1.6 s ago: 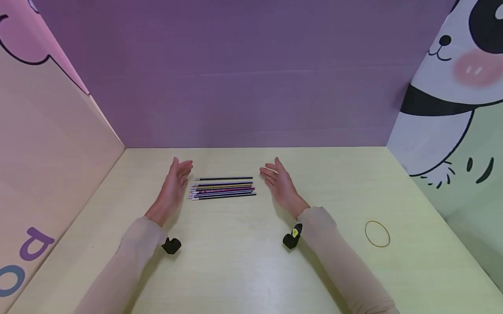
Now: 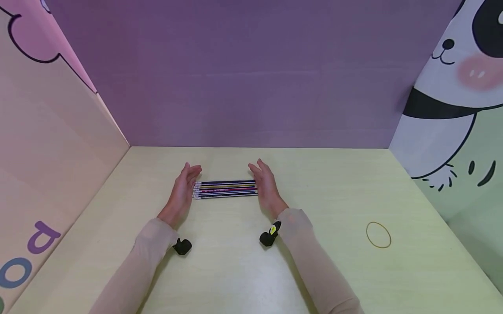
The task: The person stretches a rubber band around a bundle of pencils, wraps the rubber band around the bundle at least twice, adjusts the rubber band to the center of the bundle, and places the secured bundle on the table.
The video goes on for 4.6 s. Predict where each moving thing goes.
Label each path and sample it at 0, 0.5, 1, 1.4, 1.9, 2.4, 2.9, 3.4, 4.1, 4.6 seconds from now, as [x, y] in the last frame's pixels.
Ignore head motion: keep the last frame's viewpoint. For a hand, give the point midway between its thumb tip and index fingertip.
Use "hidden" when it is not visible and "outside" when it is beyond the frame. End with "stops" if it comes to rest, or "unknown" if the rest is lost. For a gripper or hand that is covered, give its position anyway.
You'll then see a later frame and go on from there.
left hand: [189, 165] [189, 164] [185, 164] [188, 165] [199, 180] [207, 191] [208, 191] [208, 191] [210, 196] [211, 191]
right hand: [251, 161] [244, 164] [246, 163] [246, 164] [239, 176] [235, 188] stops

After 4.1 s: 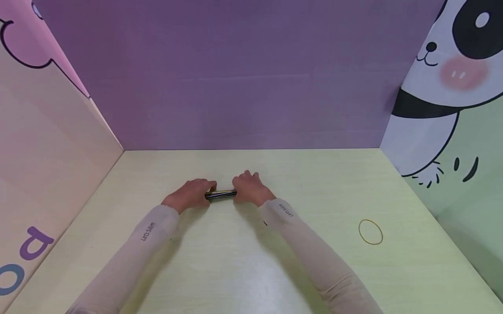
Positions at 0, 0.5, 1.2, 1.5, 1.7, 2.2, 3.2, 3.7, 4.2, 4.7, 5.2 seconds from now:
bundle of striped pencils: [220, 194] [221, 193] [223, 205] [225, 209] [227, 212] [226, 222] [221, 240] [223, 242] [225, 243] [226, 245] [229, 247]
yellow rubber band: [371, 232] [371, 232] [371, 232] [371, 232] [371, 232] [371, 232] [371, 232] [372, 231] [373, 229] [346, 208] [337, 219]
left hand: [204, 198] [206, 194] [226, 206] [227, 208] [225, 213] [237, 225] [238, 228] [240, 229] [241, 231] [243, 232] [245, 235]
right hand: [232, 194] [233, 192] [240, 200] [242, 203] [245, 206] [278, 192] [348, 211] unknown

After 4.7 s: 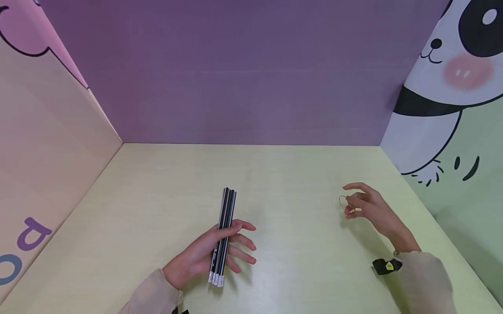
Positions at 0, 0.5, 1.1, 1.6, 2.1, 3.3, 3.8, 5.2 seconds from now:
bundle of striped pencils: [223, 237] [226, 240] [228, 242] [231, 247] [233, 250] [223, 238] [219, 233] [220, 235]
yellow rubber band: [345, 204] [335, 215] [324, 214] [306, 221] [268, 212] [238, 207] [232, 199] [242, 219]
left hand: [241, 225] [243, 228] [245, 231] [250, 237] [252, 240] [239, 229] [233, 224] [235, 232]
right hand: [335, 193] [326, 202] [309, 211] [293, 221] [257, 214] [240, 214] [243, 201] [247, 228]

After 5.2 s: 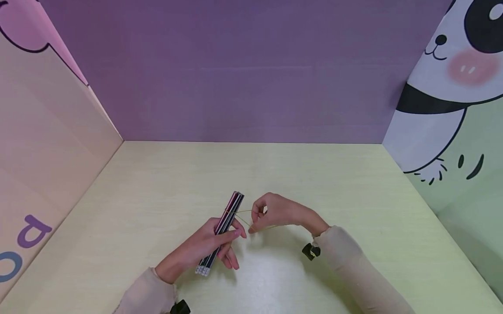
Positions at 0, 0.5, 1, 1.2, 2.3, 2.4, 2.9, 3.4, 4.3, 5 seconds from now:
bundle of striped pencils: [221, 233] [220, 231] [223, 234] [223, 232] [218, 222] [219, 222] [211, 214] [209, 216] [218, 221] [221, 229]
yellow rubber band: [243, 217] [244, 221] [248, 224] [248, 223] [242, 210] [242, 210] [227, 202] [224, 200] [236, 201] [241, 209]
left hand: [236, 231] [232, 236] [226, 238] [223, 234] [214, 220] [214, 220] [215, 217] [224, 213] [234, 219] [237, 228]
right hand: [247, 226] [246, 227] [246, 228] [243, 226] [245, 221] [244, 219] [224, 233] [224, 223] [241, 199] [241, 218]

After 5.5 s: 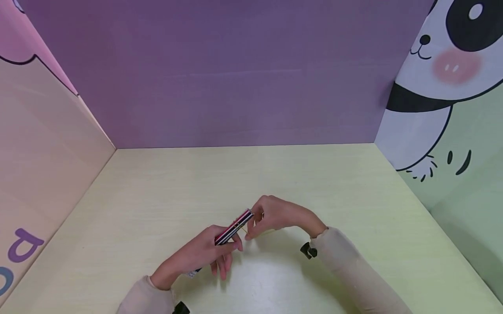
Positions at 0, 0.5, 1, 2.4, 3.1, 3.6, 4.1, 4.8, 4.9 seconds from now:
bundle of striped pencils: [222, 242] [224, 245] [223, 246] [225, 224] [221, 210] [221, 204] [225, 206] [235, 216] [234, 217]
yellow rubber band: [242, 227] [246, 230] [244, 234] hidden [236, 196] [236, 187] [242, 193] [250, 207] [248, 208]
left hand: [234, 245] [230, 251] [227, 252] [225, 225] [216, 214] [224, 209] [228, 213] [233, 224] [233, 226]
right hand: [243, 234] [243, 239] [243, 238] [248, 215] [235, 210] [235, 204] [241, 184] [238, 209] [237, 212]

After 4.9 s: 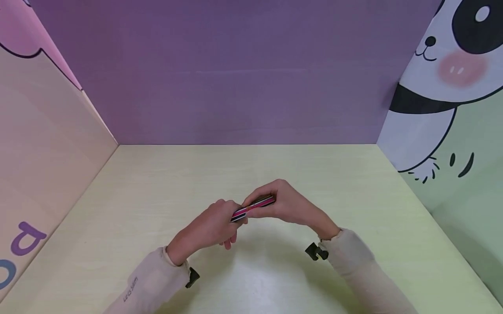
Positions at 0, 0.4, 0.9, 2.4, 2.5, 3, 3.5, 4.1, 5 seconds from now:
bundle of striped pencils: [237, 215] [241, 209] [245, 199] [254, 183] [251, 184] [247, 193] [246, 189] [253, 197] [250, 191]
yellow rubber band: [251, 206] [254, 201] [260, 192] [271, 179] [267, 181] [258, 192] [261, 187] [261, 196] [258, 191]
left hand: [236, 223] [235, 222] [230, 219] [229, 173] [224, 167] [222, 167] [221, 166] [226, 172] [223, 169]
right hand: [240, 209] [245, 201] [261, 188] [265, 177] [263, 179] [249, 191] [262, 182] [252, 192] [254, 190]

